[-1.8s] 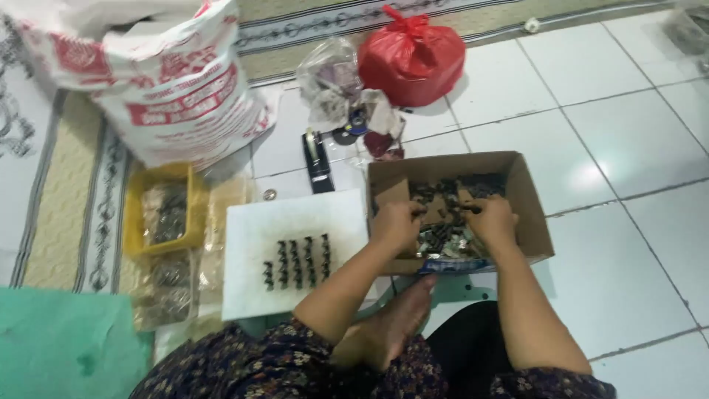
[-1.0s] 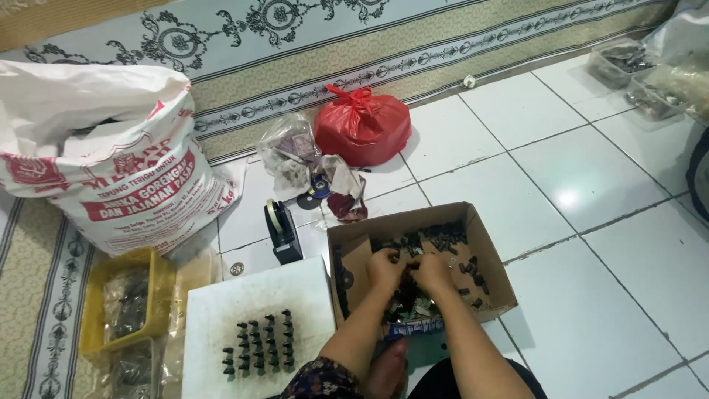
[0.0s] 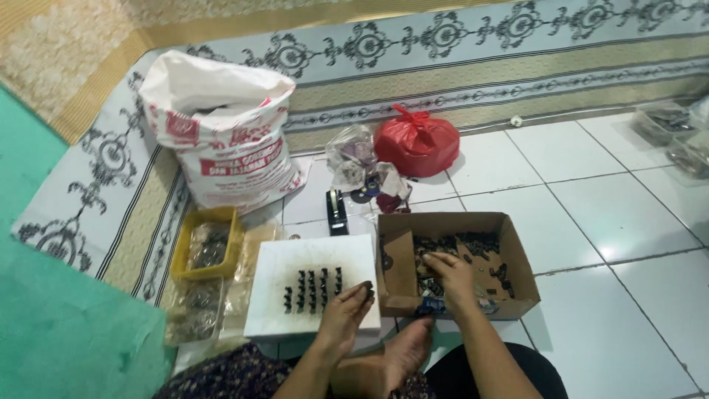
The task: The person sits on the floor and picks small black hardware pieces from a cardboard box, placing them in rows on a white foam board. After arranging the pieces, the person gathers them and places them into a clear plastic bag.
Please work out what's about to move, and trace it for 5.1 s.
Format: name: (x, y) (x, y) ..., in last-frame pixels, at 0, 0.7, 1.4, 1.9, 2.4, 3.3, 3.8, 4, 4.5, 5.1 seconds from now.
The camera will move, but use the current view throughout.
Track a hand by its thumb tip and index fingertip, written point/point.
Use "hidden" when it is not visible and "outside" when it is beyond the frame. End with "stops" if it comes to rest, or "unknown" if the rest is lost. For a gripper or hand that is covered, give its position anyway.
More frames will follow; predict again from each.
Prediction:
small black hardware piece: (369, 288) (306, 307) (314, 315) (300, 307) (286, 278) (288, 286) stops
left hand: (366, 291)/(367, 284) (309, 314)/(311, 302) (315, 317)/(317, 310) (302, 309)/(302, 302) (273, 272)/(276, 266) (340, 249)/(340, 240) (438, 269)/(441, 267) (432, 262)/(435, 258) (436, 260)/(440, 257) (438, 267)/(437, 267)
right hand: (423, 258)/(425, 254) (309, 306)/(307, 302) (318, 319)/(319, 312) (303, 315)/(304, 308) (293, 274)/(293, 272) (380, 247)/(378, 241) (475, 271)/(477, 267) (470, 269)/(471, 265) (447, 250)/(444, 251) (443, 251)/(445, 250)

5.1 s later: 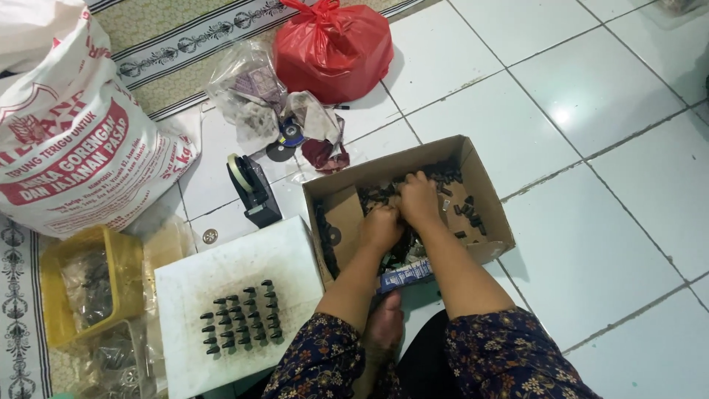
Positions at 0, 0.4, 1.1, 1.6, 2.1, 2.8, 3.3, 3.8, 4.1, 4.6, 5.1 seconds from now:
small black hardware piece: hidden (375, 214) (316, 340) (323, 373) (326, 376) (263, 364) (197, 304) (205, 314) stops
left hand: (396, 224)/(395, 224) (383, 217)/(380, 207) (316, 344)/(316, 327) (322, 392)/(319, 369) (327, 388)/(323, 368) (260, 377)/(257, 354) (188, 313)/(189, 303) (189, 307)/(192, 298) (186, 310)/(182, 300) (298, 261)/(297, 251) (396, 221)/(398, 215)
right hand: (398, 198)/(401, 195) (409, 188)/(410, 184) (324, 344)/(322, 342) (330, 382)/(328, 369) (328, 385)/(329, 372) (269, 363)/(266, 354) (207, 307)/(208, 302) (210, 306)/(212, 306) (220, 297)/(219, 295) (428, 205)/(430, 196) (444, 207)/(440, 198)

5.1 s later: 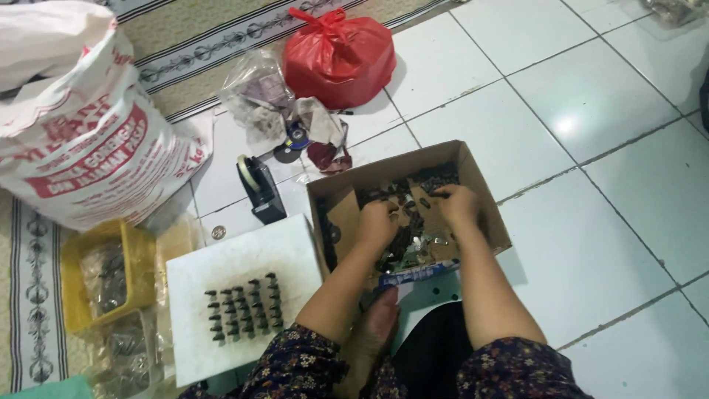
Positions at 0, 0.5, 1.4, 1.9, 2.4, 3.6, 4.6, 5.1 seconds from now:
small black hardware piece: hidden hidden (360, 274) (317, 353) (310, 354) (329, 362) (264, 361) (177, 343)
left hand: (394, 215)/(396, 208) (409, 228)/(409, 223) (368, 278)/(363, 266) (321, 359)/(319, 345) (312, 353)/(315, 337) (327, 361)/(330, 348) (260, 363)/(263, 347) (177, 343)/(182, 333)
right hand: (440, 202)/(436, 194) (428, 207)/(429, 205) (402, 205)/(399, 194) (328, 319)/(326, 313) (309, 357)/(309, 348) (330, 372)/(329, 354) (272, 369)/(265, 358) (174, 350)/(173, 340)

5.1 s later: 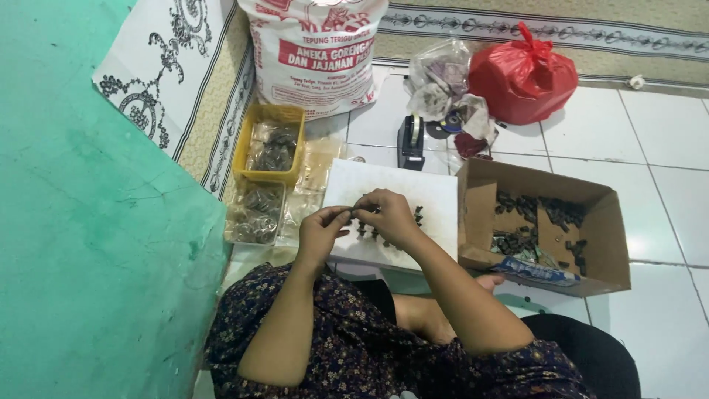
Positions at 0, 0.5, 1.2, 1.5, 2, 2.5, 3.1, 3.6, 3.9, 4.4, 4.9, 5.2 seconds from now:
small black hardware piece: (353, 212) (353, 227) stops
small black hardware piece: hidden hidden hidden hidden hidden hidden (512, 217) (467, 258) (447, 276) (449, 273) (452, 285) (450, 286)
left hand: (349, 212)/(349, 208) (340, 212)/(341, 207) (373, 213)/(383, 208) (485, 221)/(493, 217) (507, 211)/(506, 212) (500, 205)/(499, 206) (519, 222)/(515, 220) (480, 263)/(467, 255) (451, 279)/(446, 271) (444, 275)/(441, 268) (449, 283)/(447, 278) (449, 287)/(447, 282)
right hand: (355, 214)/(354, 208) (355, 227)/(355, 223) (455, 224)/(454, 218) (553, 221)/(552, 219) (528, 220)/(523, 215) (532, 216)/(528, 209) (517, 215)/(515, 214) (503, 246)/(506, 237) (468, 271)/(469, 259) (463, 274)/(459, 265) (461, 291)/(456, 278) (457, 291)/(454, 281)

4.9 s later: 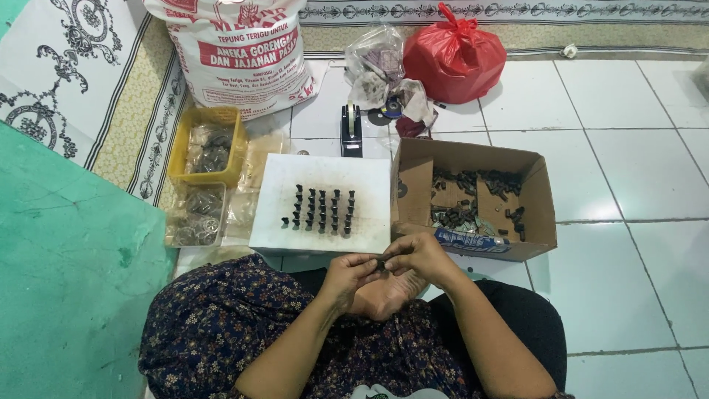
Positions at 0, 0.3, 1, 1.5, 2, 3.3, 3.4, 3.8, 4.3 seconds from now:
small black hardware piece: (381, 263) (381, 264) (302, 197) (286, 214) stops
small black hardware piece: hidden hidden hidden hidden hidden hidden hidden (457, 183) (432, 199)
left hand: (378, 261)/(379, 257) (379, 265)/(380, 261) (296, 198)/(295, 191) (275, 197)/(278, 191) (274, 197)/(275, 188) (456, 194)/(455, 192) (458, 194)/(459, 193) (454, 184)/(453, 181) (434, 200)/(431, 199)
right hand: (386, 266)/(382, 255) (384, 268)/(382, 258) (305, 200)/(306, 193) (291, 211)/(291, 208) (304, 200)/(302, 197) (472, 200)/(472, 197) (471, 198)/(469, 197) (460, 183)/(461, 184) (482, 183)/(480, 180)

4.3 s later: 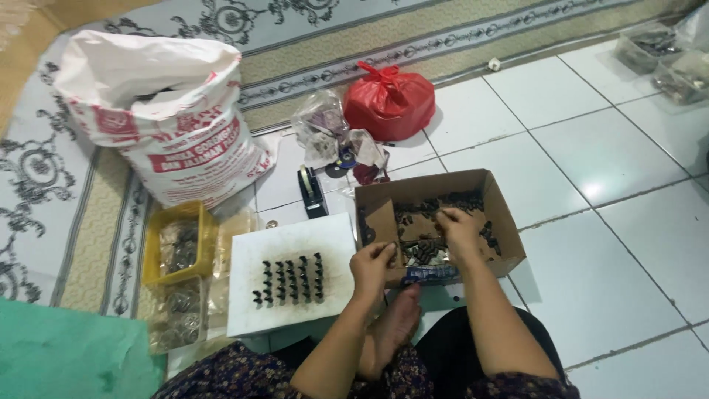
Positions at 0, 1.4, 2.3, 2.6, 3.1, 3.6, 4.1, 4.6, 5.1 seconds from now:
small black hardware piece: (391, 246) (331, 320) (341, 322) (294, 301) (251, 279) (257, 283) stops
left hand: (392, 247)/(391, 245) (331, 316)/(338, 315) (337, 320)/(343, 318) (289, 302)/(296, 298) (236, 280)/(237, 271) (241, 280)/(243, 270) (260, 268)/(249, 256) (407, 234)/(408, 226) (408, 224)/(409, 225)
right hand: (436, 216)/(435, 213) (332, 319)/(329, 316) (342, 325)/(340, 316) (296, 305)/(297, 296) (253, 281)/(254, 278) (265, 280)/(260, 281) (337, 243)/(337, 240) (452, 223)/(455, 217) (443, 220)/(442, 216)

